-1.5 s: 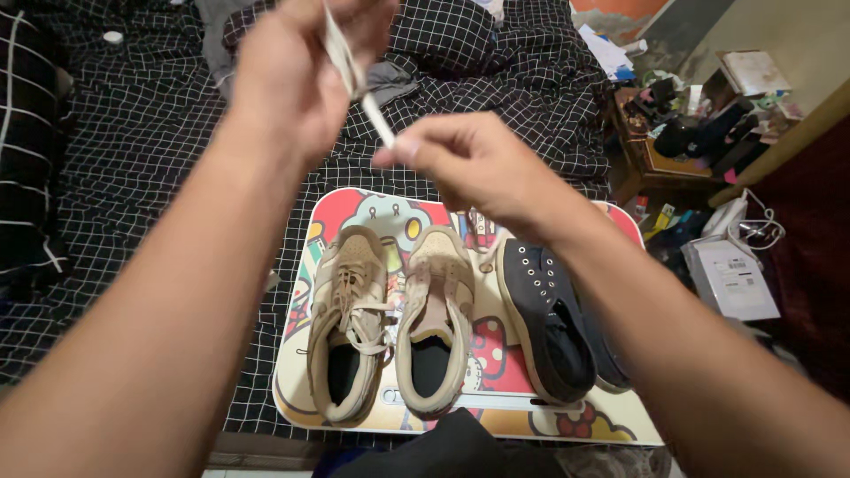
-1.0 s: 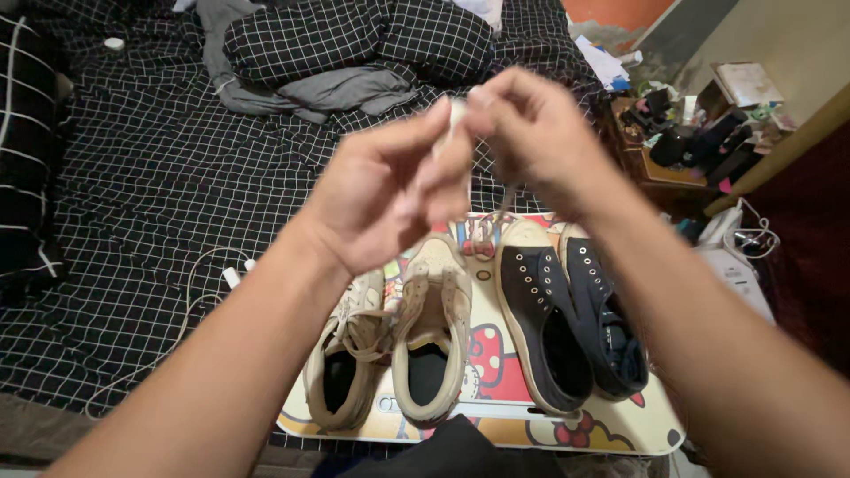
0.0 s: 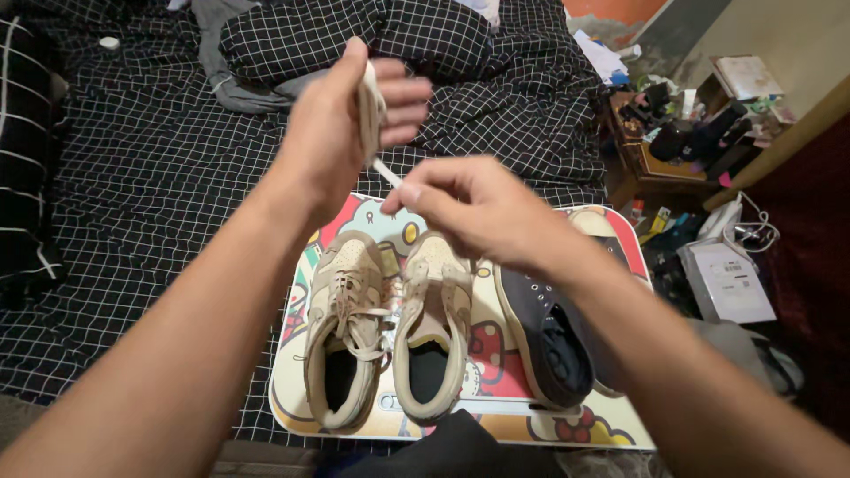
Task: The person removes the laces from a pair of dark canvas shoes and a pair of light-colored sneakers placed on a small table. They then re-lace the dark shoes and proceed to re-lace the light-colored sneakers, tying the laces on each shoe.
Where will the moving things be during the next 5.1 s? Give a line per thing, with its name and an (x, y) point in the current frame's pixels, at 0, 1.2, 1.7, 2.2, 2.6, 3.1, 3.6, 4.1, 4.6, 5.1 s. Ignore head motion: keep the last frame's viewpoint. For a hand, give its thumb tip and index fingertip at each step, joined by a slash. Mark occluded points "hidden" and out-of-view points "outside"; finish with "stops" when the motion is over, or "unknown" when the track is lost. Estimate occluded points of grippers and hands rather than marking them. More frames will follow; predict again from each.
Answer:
white shoelace: (372, 117) (382, 84) (454, 172) (363, 372) (321, 411) (282, 447) (304, 421) (322, 396) (340, 372) (357, 348)
beige sneaker, right foot: (433, 328) (433, 328) (433, 328) (433, 328) (433, 328) (403, 341) (395, 328) (400, 313) (414, 318) (459, 308)
beige sneaker, left foot: (345, 331) (345, 331) (345, 331) (345, 331) (345, 331) (345, 331) (345, 331) (345, 331) (345, 331) (285, 344)
left hand: (360, 37)/(421, 65) (362, 32)/(419, 35) (441, 114)/(452, 201) (413, 252)/(405, 296) (374, 333)/(389, 369) (379, 340)/(379, 336) (371, 359)/(367, 353) (379, 380)/(378, 368) (369, 375)/(373, 368) (335, 344)/(325, 305)
right hand: (411, 186)/(401, 214) (432, 178)/(420, 207) (465, 120)/(463, 152) (428, 259)/(411, 295) (389, 328)/(380, 361) (387, 338)/(388, 363) (376, 365)/(391, 357) (384, 334)/(401, 329) (390, 344)/(397, 341) (471, 307)/(484, 282)

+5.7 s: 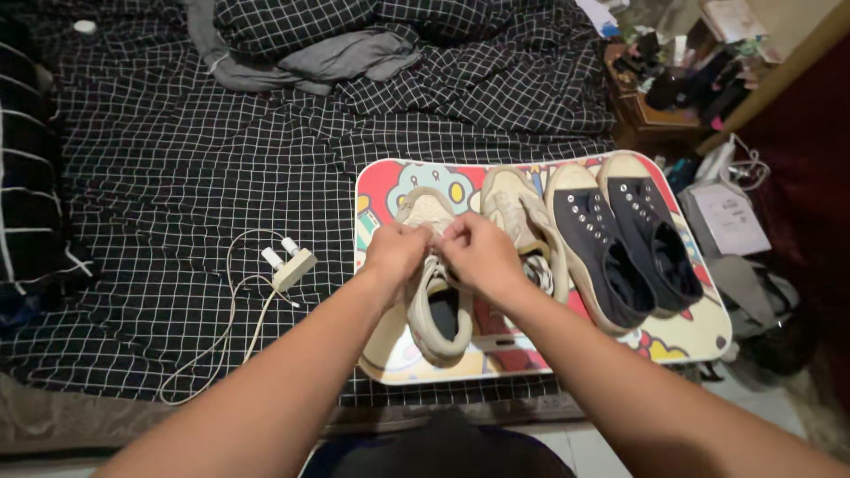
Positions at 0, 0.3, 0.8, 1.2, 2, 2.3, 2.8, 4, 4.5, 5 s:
beige sneaker, left foot: (436, 276) (426, 288) (422, 293) (424, 289) (416, 296) (417, 300) (421, 307) (423, 304) (418, 310) (416, 310)
white shoelace: (434, 259) (435, 260) (440, 266) (436, 258) (417, 282) (419, 283) (451, 280) (433, 281) (419, 278) (414, 282)
left hand: (423, 227)/(424, 243) (419, 216)/(430, 227) (434, 238)/(436, 242) (420, 226)/(423, 233) (413, 308)/(415, 283) (417, 312)/(419, 288) (422, 316)/(420, 294) (423, 303)/(423, 288) (303, 119)/(331, 159) (370, 272)/(349, 261)
right hand: (437, 243)/(449, 246) (445, 245)/(442, 246) (467, 223)/(450, 234) (457, 228)/(445, 238) (422, 285)/(450, 294) (435, 289)/(448, 286) (555, 175)/(559, 185) (435, 302)/(447, 277) (443, 314)/(454, 281) (429, 272)/(431, 271)

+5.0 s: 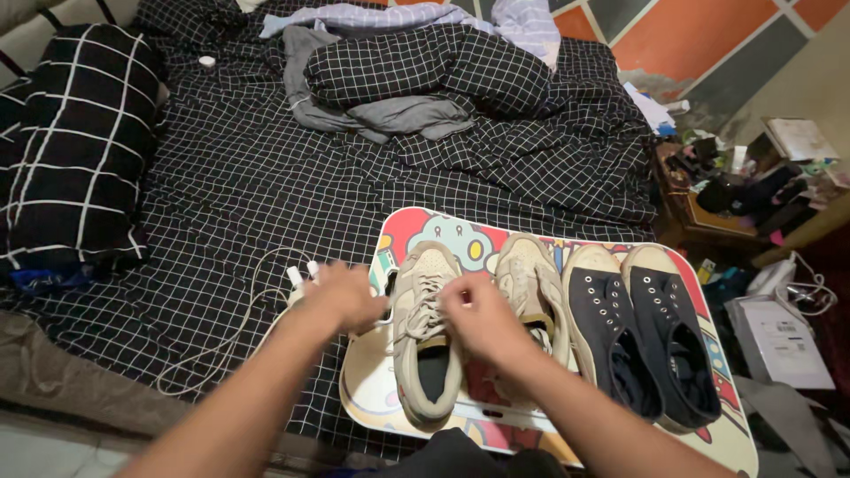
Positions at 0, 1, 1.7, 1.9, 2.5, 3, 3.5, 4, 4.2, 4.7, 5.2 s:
beige sneaker, left foot: (428, 332) (439, 332) (452, 317) (453, 318) (447, 321) (451, 317) (452, 314) (455, 313) (456, 314) (446, 310) (447, 307)
white shoelace: (426, 305) (433, 297) (462, 290) (464, 286) (471, 293) (485, 293) (463, 289) (463, 278) (462, 280) (455, 280) (452, 278)
left hand: (385, 294)/(366, 283) (423, 341)/(402, 307) (434, 325)/(394, 284) (439, 329)/(402, 286) (436, 327)/(401, 286) (443, 322)/(402, 281) (445, 324)/(409, 288) (443, 299)/(432, 294) (447, 296)/(439, 294) (441, 283)/(437, 272) (435, 276)/(434, 264)
right hand: (442, 296)/(444, 296) (451, 285)/(454, 282) (483, 285)/(485, 260) (491, 283)/(490, 259) (529, 283)/(531, 263) (548, 269)/(555, 251) (492, 294)/(496, 292) (507, 279)/(523, 276) (471, 302)/(493, 300) (467, 303)/(481, 300) (461, 300)/(479, 300)

